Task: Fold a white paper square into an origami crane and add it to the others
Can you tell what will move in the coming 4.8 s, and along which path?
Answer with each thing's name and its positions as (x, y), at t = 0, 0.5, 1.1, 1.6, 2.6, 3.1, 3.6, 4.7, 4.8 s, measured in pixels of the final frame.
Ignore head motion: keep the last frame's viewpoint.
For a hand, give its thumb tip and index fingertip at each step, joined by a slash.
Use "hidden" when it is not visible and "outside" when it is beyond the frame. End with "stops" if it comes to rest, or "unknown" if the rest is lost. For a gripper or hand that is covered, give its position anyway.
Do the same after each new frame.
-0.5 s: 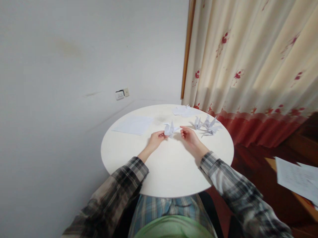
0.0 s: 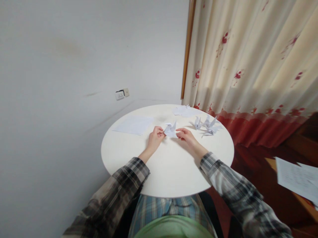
white origami crane: (170, 131) (172, 132) (174, 132) (171, 137) (171, 134) (172, 134) (176, 131) (199, 127) (199, 127)
left hand: (165, 135)/(163, 131) (165, 135)/(166, 134) (168, 138)/(168, 131) (168, 136)/(168, 136) (166, 133)/(164, 134) (166, 134)/(163, 135) (167, 135)/(166, 132) stops
right hand: (178, 134)/(177, 131) (178, 136)/(175, 133) (176, 137)/(177, 135) (177, 137)/(177, 136) (178, 134)/(178, 135) (179, 134)/(180, 134) (183, 131)/(182, 132) (201, 129)/(202, 131) (201, 129)/(203, 130)

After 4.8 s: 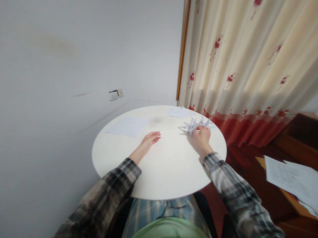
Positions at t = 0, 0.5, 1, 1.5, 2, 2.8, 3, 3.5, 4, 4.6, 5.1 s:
white paper square: (127, 126) (127, 126) (127, 126) (127, 126) (127, 126) (125, 126) (127, 125) (128, 124) (130, 122) (158, 131) (157, 134)
left hand: (159, 135)/(159, 134) (159, 135)/(159, 134) (154, 133)/(154, 131) (142, 133)/(135, 128) (139, 133)/(135, 132) (135, 131)/(135, 131) (133, 129)/(134, 128) (133, 129)/(134, 128) (138, 126)/(139, 123) (164, 141)/(172, 136) (169, 149)/(178, 146)
right hand: (195, 130)/(196, 131) (194, 127)/(196, 121) (168, 143)/(169, 132) (169, 137)/(172, 131) (168, 137)/(171, 132) (169, 138)/(172, 132) (172, 136)/(173, 132) (180, 131)/(178, 130) (179, 133)/(177, 129) (175, 128)/(178, 117) (173, 129)/(179, 116)

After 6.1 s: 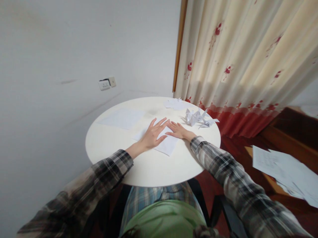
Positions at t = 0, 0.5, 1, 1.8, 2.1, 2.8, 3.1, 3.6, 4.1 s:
white paper square: (158, 138) (161, 139) (161, 140) (160, 142) (162, 144) (161, 141) (161, 139) (161, 134) (160, 132)
left hand: (167, 137)/(170, 122) (158, 137)/(157, 128) (149, 135)/(147, 127) (147, 141)/(144, 131) (149, 151)/(152, 139) (148, 149)/(150, 140) (150, 147)/(151, 138) (151, 135)/(151, 130) (149, 130)/(143, 121)

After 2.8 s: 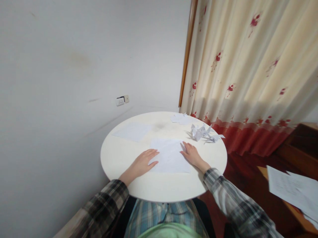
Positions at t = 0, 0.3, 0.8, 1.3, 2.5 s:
white paper square: (168, 155) (169, 153) (169, 148) (168, 146) (169, 142)
left hand: (157, 162)/(159, 154) (159, 160)/(160, 152) (160, 149)/(160, 144) (158, 144)/(153, 135) (155, 143)/(155, 142)
right hand: (181, 152)/(182, 142) (180, 149)/(189, 136) (180, 147)/(178, 143) (181, 145)/(180, 144) (184, 146)/(181, 142)

